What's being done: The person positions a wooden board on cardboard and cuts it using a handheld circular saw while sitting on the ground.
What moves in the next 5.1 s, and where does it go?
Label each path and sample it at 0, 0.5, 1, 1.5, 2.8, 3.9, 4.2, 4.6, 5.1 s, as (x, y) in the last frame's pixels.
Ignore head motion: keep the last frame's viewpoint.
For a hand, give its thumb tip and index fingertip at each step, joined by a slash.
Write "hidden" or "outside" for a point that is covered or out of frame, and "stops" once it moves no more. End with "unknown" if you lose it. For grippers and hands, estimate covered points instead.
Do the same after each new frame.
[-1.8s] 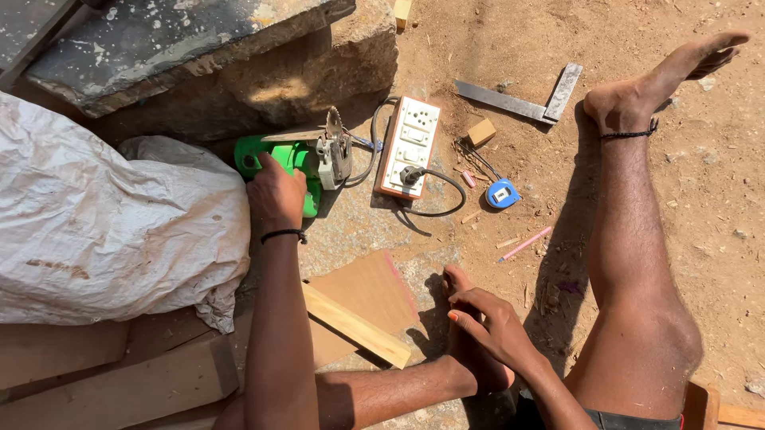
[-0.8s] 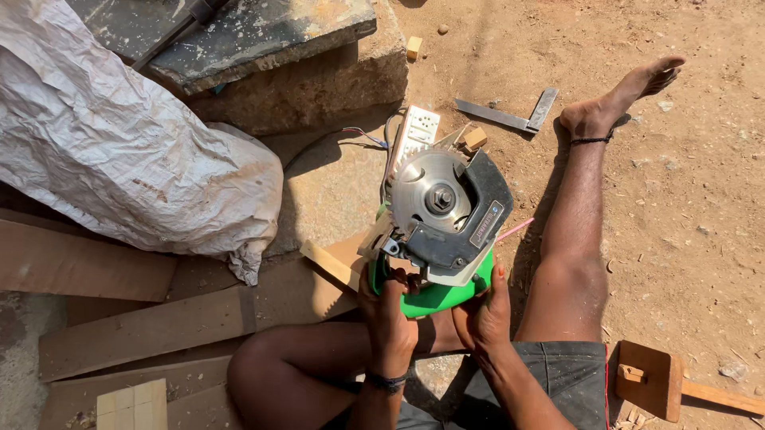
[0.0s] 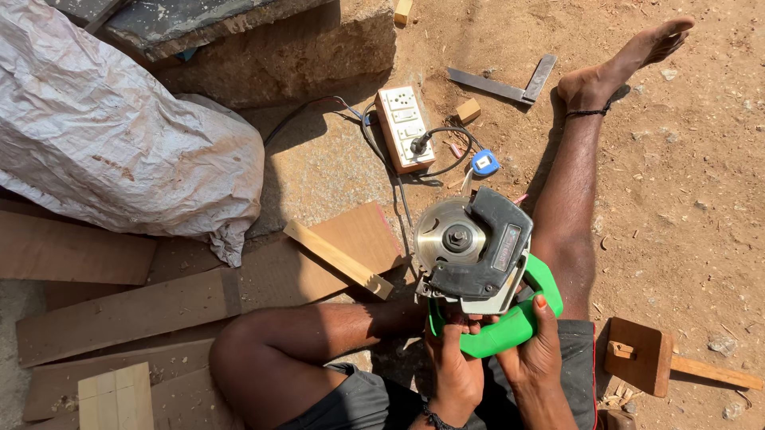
green handheld circular saw: (484, 269) (456, 292) (460, 332) (436, 321) (430, 314) (445, 305) (441, 304) (442, 308) (432, 299)
left hand: (453, 320)/(450, 308) (441, 340)/(426, 311) (390, 361)/(394, 360) (373, 264)/(401, 254) (385, 262)/(407, 259) (388, 118)/(408, 103) (399, 113)/(415, 107) (374, 129)/(376, 103) (365, 258)/(370, 231)
right hand: (541, 298)/(522, 278) (521, 297)/(485, 284) (537, 315)/(492, 312) (500, 306)/(468, 294) (499, 301)/(466, 292) (513, 288)/(476, 284) (512, 283)/(475, 285) (506, 276)/(472, 274) (498, 267)/(477, 272)

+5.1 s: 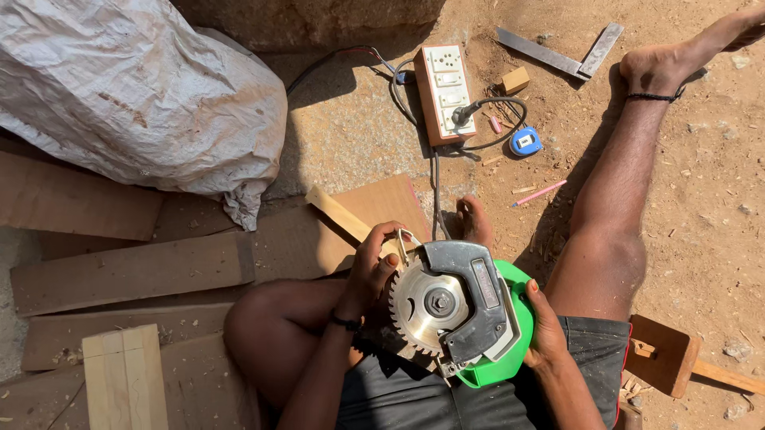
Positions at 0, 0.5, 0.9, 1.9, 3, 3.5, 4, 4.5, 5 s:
green handheld circular saw: (460, 311) (463, 328) (456, 329) (472, 328) (574, 304) (582, 279) (559, 245) (480, 159) (401, 115)
narrow pale wooden board: (353, 226) (353, 226) (353, 226) (353, 226) (374, 218) (380, 203) (378, 199) (336, 197) (328, 192)
left hand: (399, 265)/(400, 230) (399, 274)/(396, 241) (377, 277)/(379, 260) (350, 260)/(354, 266) (387, 208)/(358, 214) (391, 203)/(382, 197) (388, 200)/(365, 190) (398, 216)/(366, 192) (414, 240)/(416, 239)
right hand: (531, 281)/(505, 281) (525, 292)/(506, 282) (521, 293)/(503, 282) (537, 320)/(510, 312) (627, 354)/(608, 334) (640, 327)/(640, 307) (606, 278)/(607, 266) (516, 175)/(523, 172) (432, 134)/(438, 126)

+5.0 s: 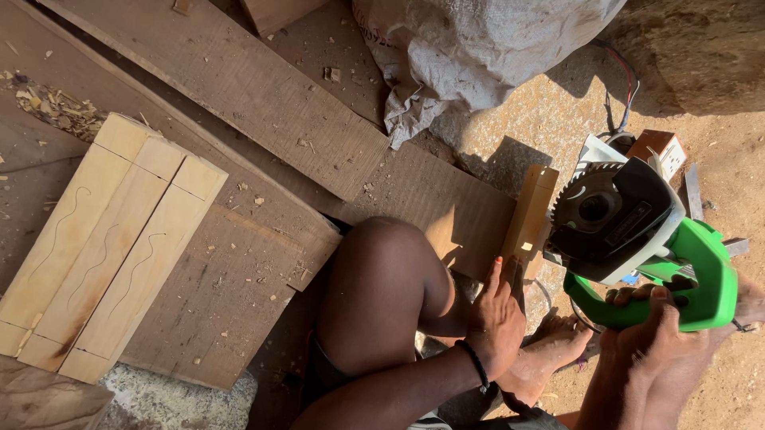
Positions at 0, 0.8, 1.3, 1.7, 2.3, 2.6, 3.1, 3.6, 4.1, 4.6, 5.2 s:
green handheld circular saw: (639, 236) (613, 222) (618, 240) (628, 238) (626, 230) (640, 237) (657, 256) (628, 234) (643, 258) (640, 241) (647, 229)
narrow pale wooden board: (526, 233) (504, 219) (551, 249) (541, 244) (520, 237) (527, 220) stops
left hand: (499, 311)/(494, 307) (526, 320)/(523, 290) (505, 310)/(505, 293) (519, 306)/(522, 289) (511, 314)/(522, 290) (559, 261)/(549, 266) outside outside outside (653, 130)/(637, 108) (622, 154)/(587, 174)
right hand: (661, 293)/(667, 289) (623, 276)/(635, 263) (635, 290)/(641, 283) (640, 284)/(660, 282) (644, 278)/(665, 274) (647, 284)/(675, 276) (644, 290)/(653, 284) (657, 304)/(667, 305) (648, 297)/(672, 281) (654, 302)/(665, 291) (666, 281)/(667, 273)

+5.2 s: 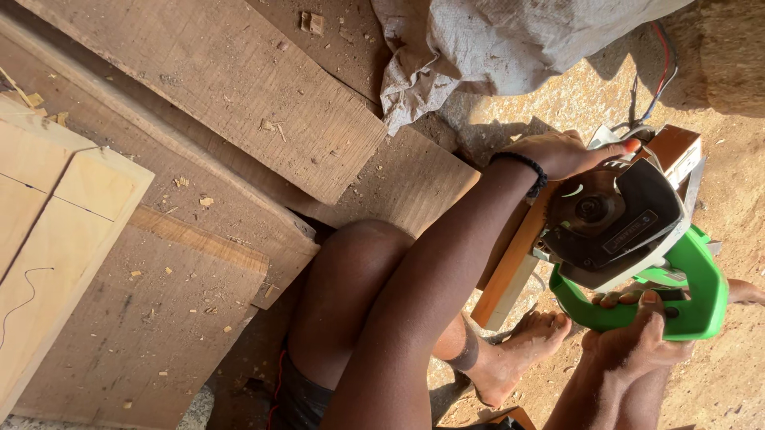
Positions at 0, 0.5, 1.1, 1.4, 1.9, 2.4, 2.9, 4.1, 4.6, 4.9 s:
green handheld circular saw: (631, 236) (636, 234) (639, 251) (651, 261) (647, 260) (635, 247) (647, 256) (627, 241) (634, 268) (634, 254)
left hand: (615, 150)/(570, 165) (603, 150)/(571, 143) outside unknown
right hand: (648, 298)/(649, 288) (651, 300)/(666, 275) (642, 300)/(652, 289) (647, 301)/(661, 288) (644, 307)/(661, 299) (645, 305)/(657, 298) (656, 319)/(658, 305) (644, 311)/(672, 302) (646, 321)/(656, 302) (649, 317)/(661, 300)

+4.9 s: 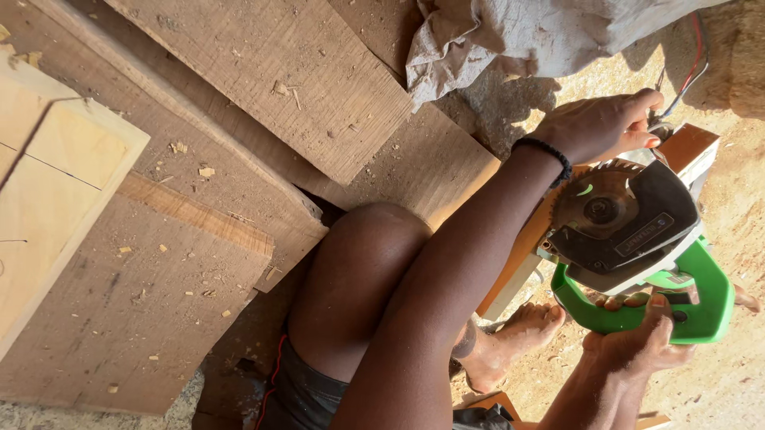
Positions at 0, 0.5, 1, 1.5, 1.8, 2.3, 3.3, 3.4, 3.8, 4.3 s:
left hand: (654, 136)/(650, 114) (658, 129)/(616, 120) (635, 125)/(597, 138) (642, 130)/(609, 132) (641, 127)/(605, 142) (626, 127)/(593, 140) (636, 129)/(607, 138) (642, 132)/(614, 141) (612, 142)/(586, 147) (613, 143)/(599, 147)
right hand: (651, 301)/(663, 285) (656, 302)/(669, 283) (654, 290)/(664, 275) (657, 296)/(669, 281) (661, 295)/(664, 277) (652, 286)/(659, 273) (653, 300)/(683, 300) (657, 305)/(697, 322) (639, 298)/(663, 287) (646, 301)/(674, 292)

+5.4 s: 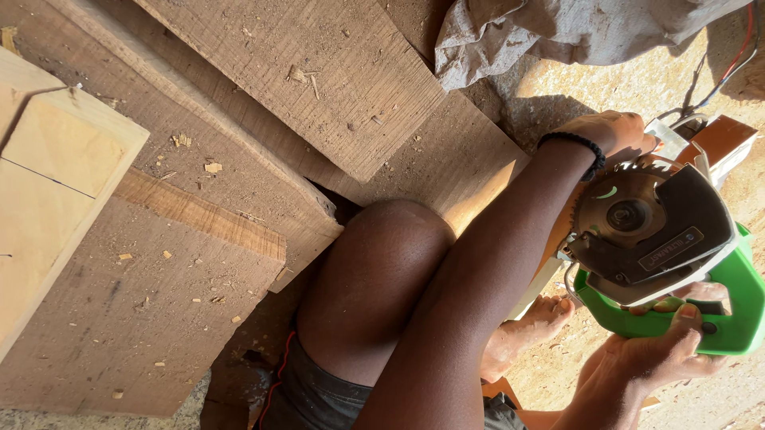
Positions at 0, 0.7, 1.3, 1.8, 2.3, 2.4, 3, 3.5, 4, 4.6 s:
green handheld circular saw: (663, 245) (660, 248) (656, 248) (644, 256) (655, 255) (654, 254) (631, 255) (638, 347) outside outside
left hand: (654, 141)/(629, 139) (643, 146)/(622, 143) (630, 145)/(618, 139) (630, 151)/(605, 148) (641, 159)/(621, 153) (639, 158)/(620, 152) (614, 154)/(584, 150) outside/(712, 201) outside/(666, 401) outside
right hand: (676, 313)/(719, 312) (683, 317)/(678, 309) (681, 326)/(709, 307) (666, 324)/(673, 312) (667, 317)/(686, 298) (669, 313)/(687, 295) (661, 322)/(685, 304) (622, 412)/(645, 408) outside outside

